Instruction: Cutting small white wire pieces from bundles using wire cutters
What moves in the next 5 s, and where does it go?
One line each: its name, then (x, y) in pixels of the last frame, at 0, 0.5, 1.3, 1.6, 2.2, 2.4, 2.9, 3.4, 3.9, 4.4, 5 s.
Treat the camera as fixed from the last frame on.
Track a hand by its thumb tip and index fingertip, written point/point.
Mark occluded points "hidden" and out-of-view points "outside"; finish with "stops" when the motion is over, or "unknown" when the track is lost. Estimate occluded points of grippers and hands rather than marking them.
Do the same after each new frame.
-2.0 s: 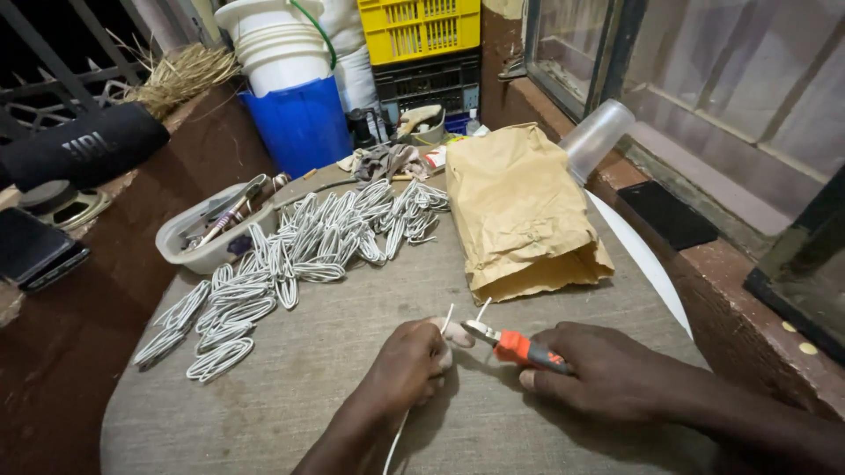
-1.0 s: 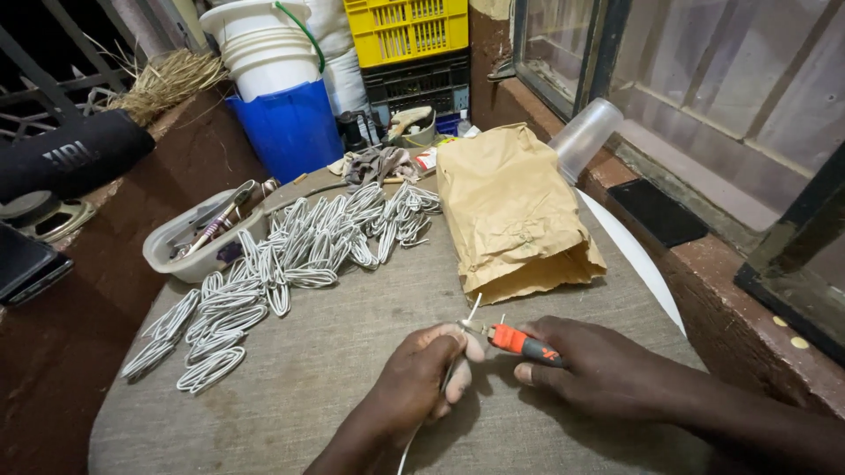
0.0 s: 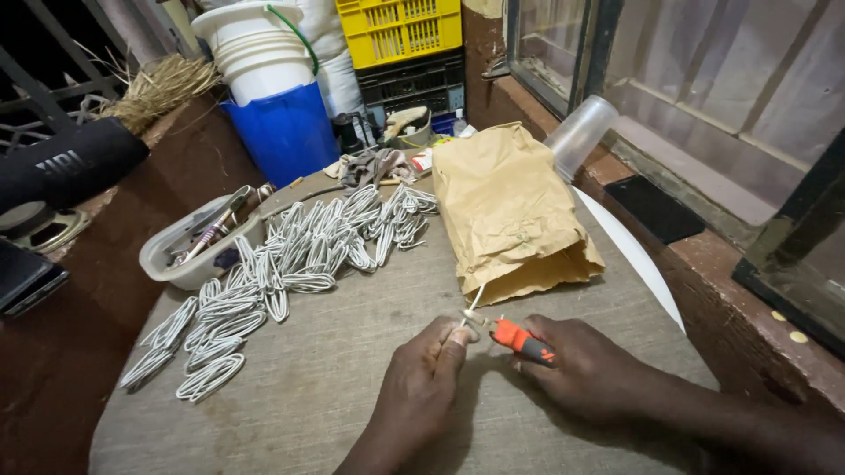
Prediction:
long white wire strand: (456, 340) (452, 350) (461, 362) (463, 362) (463, 346) (465, 346) (443, 362) (451, 356) (466, 356) (464, 356) (454, 346)
left hand: (463, 332)/(479, 343) (458, 338)/(487, 331) (469, 345)/(475, 356) (472, 348)/(481, 354) (465, 340)/(466, 373) (468, 341)/(466, 372) (449, 342)/(479, 356) (457, 341)/(461, 361) (467, 345)/(470, 364) (462, 343)/(484, 360) (460, 341)/(478, 362)
right hand: (509, 364)/(517, 361) (535, 364)/(535, 366) (526, 379)/(539, 356) (518, 383)/(531, 362) (507, 367)/(532, 357) (504, 374)/(521, 370) (531, 369)/(545, 361) (539, 376)/(543, 373) (522, 382)/(534, 358) (514, 375)/(535, 360) (506, 350)/(529, 366)

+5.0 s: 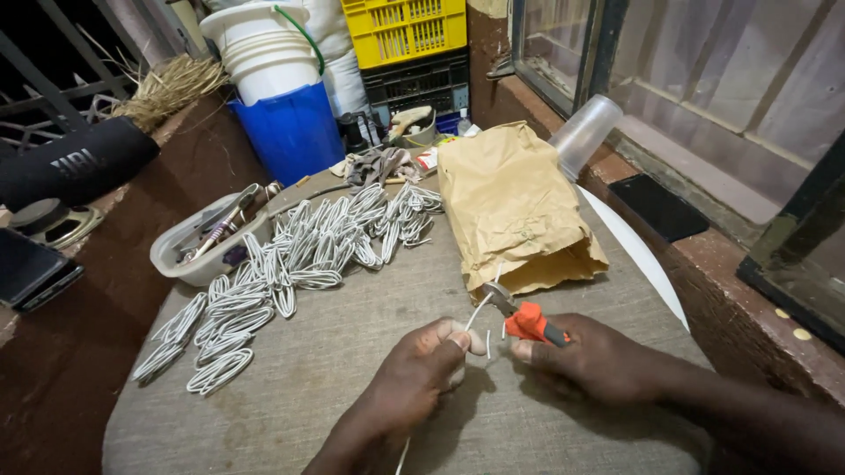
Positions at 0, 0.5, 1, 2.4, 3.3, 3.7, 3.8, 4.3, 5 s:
orange-handled wire cutters: (527, 321) (526, 345) (531, 343) (522, 337) (533, 350) (524, 356) stops
long white wire strand: (459, 342) (453, 350) (461, 353) (462, 352) (456, 383) (461, 394) stops
left hand: (465, 336)/(483, 358) (455, 350)/(486, 361) (466, 348)/(490, 367) (472, 337)/(493, 346) (465, 361)/(492, 356) (484, 356)/(502, 372) (482, 355)/(500, 372) (487, 358)/(502, 380) (484, 357)/(507, 370)
right hand: (511, 346)/(534, 362) (528, 384)/(537, 393) (532, 377)/(534, 362) (510, 364)/(516, 374) (543, 378)/(543, 364) (526, 391)/(533, 358) (526, 392)/(534, 360) (513, 385)/(525, 367) (529, 372)/(531, 356)

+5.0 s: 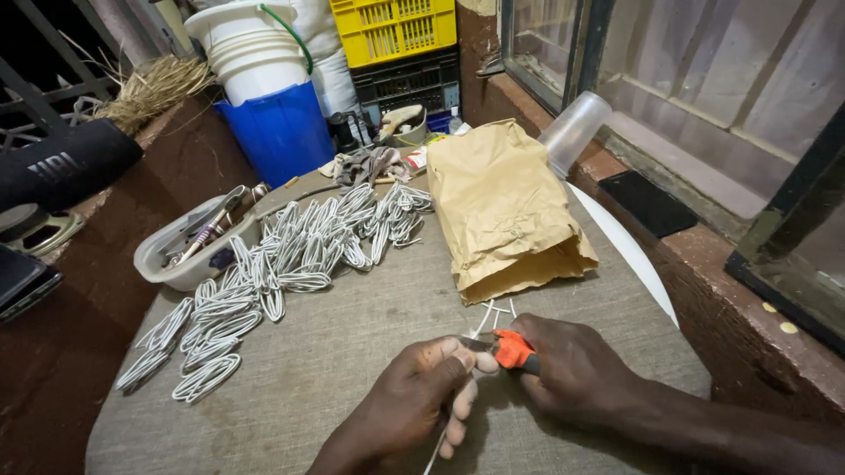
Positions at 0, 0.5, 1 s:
long white wire strand: (454, 389) (426, 368) (438, 368)
left hand: (474, 356)/(497, 368) (428, 349)/(471, 347) (440, 347)/(470, 354)
right hand: (520, 369)/(522, 353) (513, 387)/(531, 393) (538, 390)/(530, 384)

